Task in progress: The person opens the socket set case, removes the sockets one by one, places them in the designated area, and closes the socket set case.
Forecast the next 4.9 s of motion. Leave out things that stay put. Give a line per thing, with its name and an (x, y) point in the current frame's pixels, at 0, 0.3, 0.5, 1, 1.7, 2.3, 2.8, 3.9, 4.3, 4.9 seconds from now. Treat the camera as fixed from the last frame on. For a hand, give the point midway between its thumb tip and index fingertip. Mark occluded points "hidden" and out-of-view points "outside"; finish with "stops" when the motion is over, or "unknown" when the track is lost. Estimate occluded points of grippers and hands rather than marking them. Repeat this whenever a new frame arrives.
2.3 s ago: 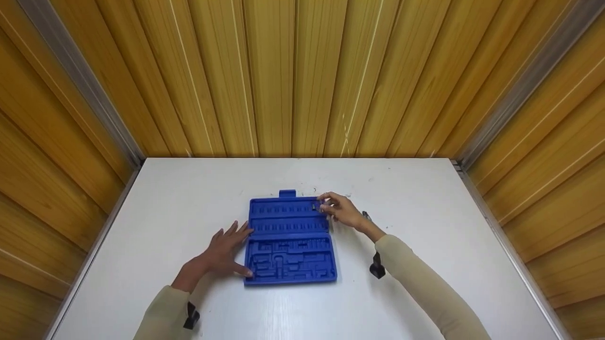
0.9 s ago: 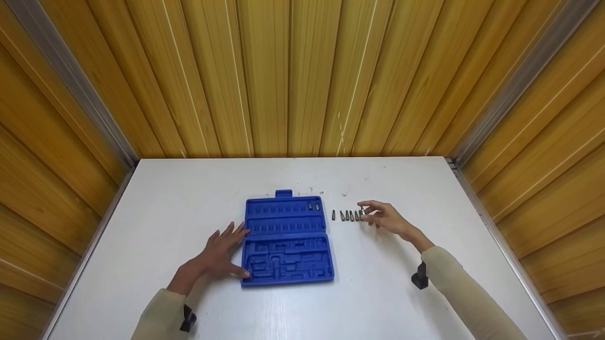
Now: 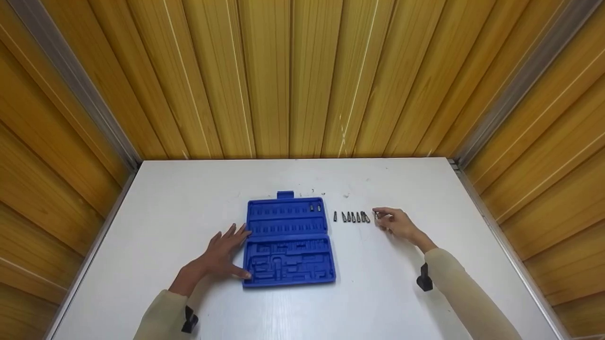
small metal bit socket: (312, 208) (312, 208) (312, 208) (312, 208) (312, 208) (312, 208) (312, 207) (312, 206) (320, 201) (341, 201)
right hand: (381, 218) (379, 219) (377, 219) (379, 219) (350, 210) (323, 207) (318, 208) (318, 210) (324, 208) (345, 203)

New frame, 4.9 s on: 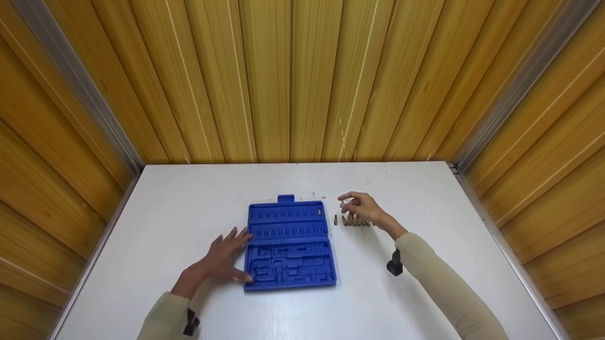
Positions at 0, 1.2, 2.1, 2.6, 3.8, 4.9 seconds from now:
small metal bit socket: (341, 204) (381, 214) (378, 220) stops
right hand: (345, 207) (384, 217) (382, 222) (386, 220) (330, 206) (324, 211)

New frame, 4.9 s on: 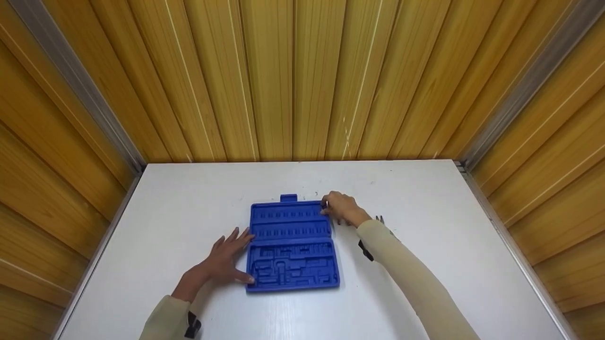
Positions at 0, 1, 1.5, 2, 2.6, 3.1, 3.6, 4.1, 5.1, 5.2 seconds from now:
small metal bit socket: (323, 208) (324, 209) (324, 206) (328, 203) (341, 203) (359, 205) (384, 209) (390, 218) stops
right hand: (327, 211) (328, 214) (328, 211) (332, 205) (346, 205) (364, 205) (389, 209) (395, 220) stops

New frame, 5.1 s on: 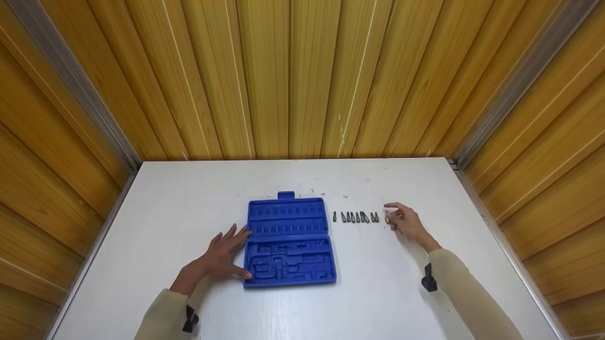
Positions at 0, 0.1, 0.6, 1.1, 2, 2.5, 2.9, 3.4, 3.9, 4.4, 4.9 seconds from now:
blue plastic socket set case: (289, 240) (289, 240) (289, 240) (289, 240) (289, 240) (289, 240) (289, 240) (289, 240) (282, 237) (281, 228) (284, 223)
right hand: (392, 215) (391, 215) (386, 218) (386, 222) (387, 218) (384, 215) (352, 218) (330, 217) (325, 211) (323, 199) (329, 195)

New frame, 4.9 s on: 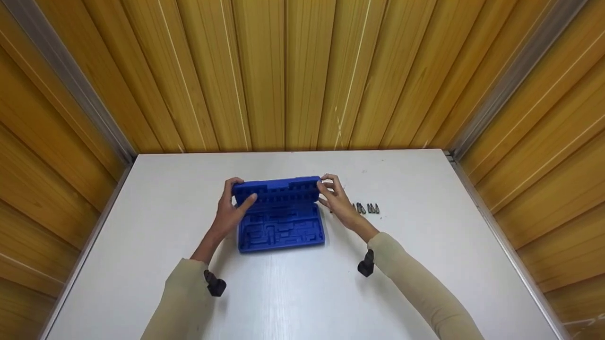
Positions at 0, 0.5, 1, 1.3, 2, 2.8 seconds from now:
left hand: (254, 191) (255, 207) (260, 228) (259, 218) stops
right hand: (325, 186) (320, 201) (320, 225) (321, 216) (289, 217) (289, 215)

